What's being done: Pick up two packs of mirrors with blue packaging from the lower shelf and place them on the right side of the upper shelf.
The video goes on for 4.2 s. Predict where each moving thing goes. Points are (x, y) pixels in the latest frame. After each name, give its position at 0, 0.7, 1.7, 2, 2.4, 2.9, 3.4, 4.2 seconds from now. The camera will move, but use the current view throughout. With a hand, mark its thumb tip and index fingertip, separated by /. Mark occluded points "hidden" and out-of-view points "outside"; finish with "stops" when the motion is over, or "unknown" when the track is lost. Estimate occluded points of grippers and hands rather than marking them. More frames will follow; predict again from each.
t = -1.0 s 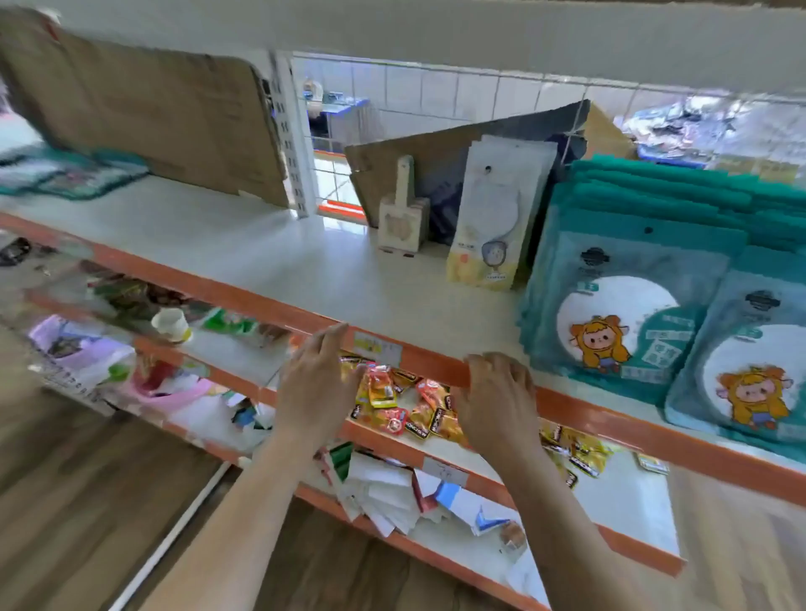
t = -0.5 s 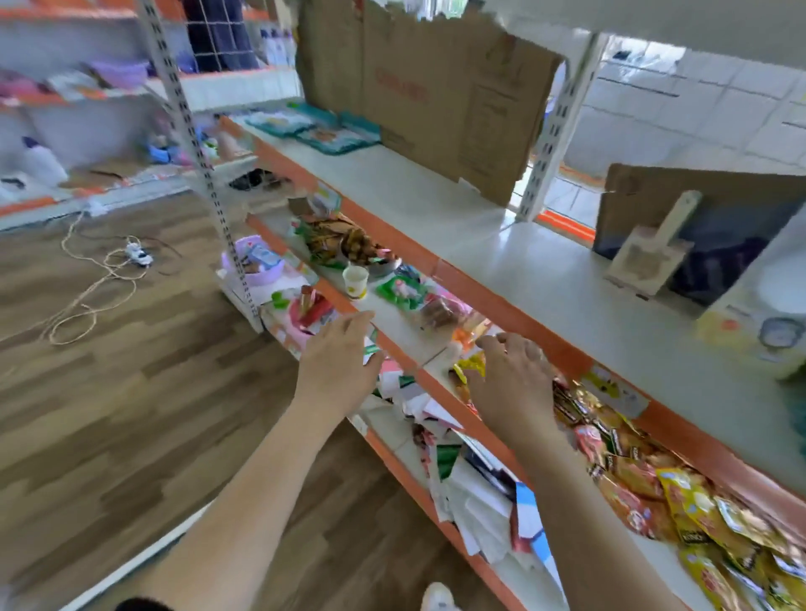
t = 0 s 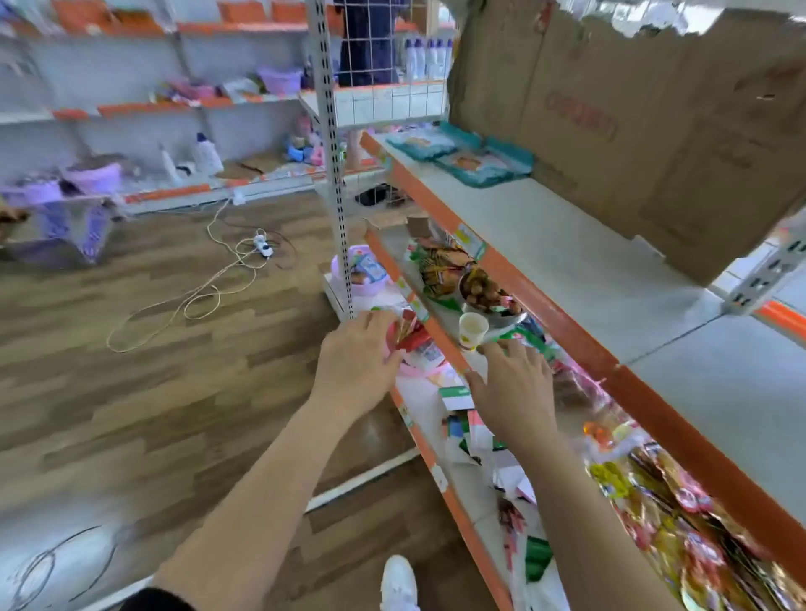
teal pack with gray mirror: (428, 142) (428, 142) (428, 142) (428, 142) (432, 139) (437, 151) (436, 137) (453, 124)
left hand: (401, 346)/(392, 309) (348, 221)/(342, 199) (364, 157)/(369, 146) (398, 136)/(403, 125) (430, 147)/(434, 134) (428, 151)/(432, 128) (427, 138)/(426, 128) (442, 108)/(443, 121)
right hand: (468, 368)/(481, 347) (389, 242)/(400, 235) (397, 162)/(408, 162) (434, 147)/(445, 147) (469, 164)/(490, 168) (469, 171)/(502, 178) (477, 169)/(494, 172) (480, 168)/(483, 169)

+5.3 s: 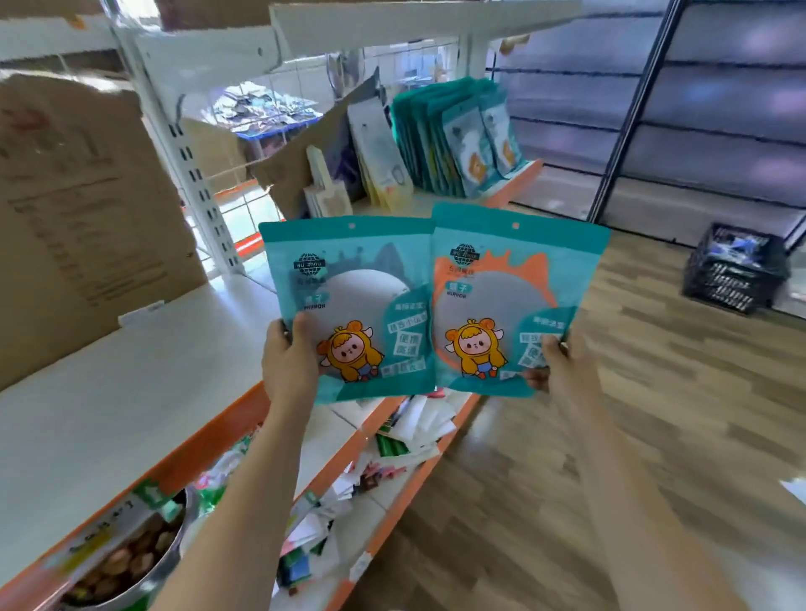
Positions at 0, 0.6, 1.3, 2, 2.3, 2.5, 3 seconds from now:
teal pack with gray mirror: (356, 310) (487, 233) (527, 185) (510, 162) (483, 151) (471, 148) (470, 162)
teal pack with orange mirror: (506, 302) (603, 237) (617, 183) (576, 148) (538, 133) (516, 129) (498, 144)
left hand: (296, 307)/(307, 325) (452, 226)/(455, 241) (504, 179)/(504, 190) (501, 159)/(495, 171) (477, 152)/(473, 164) (466, 149)/(461, 160) (469, 164)/(461, 172)
right hand: (546, 335)/(539, 336) (640, 260)/(627, 262) (645, 197)/(640, 197) (597, 156)/(594, 158) (557, 137)/(555, 138) (535, 132)/(533, 134) (510, 141)/(510, 139)

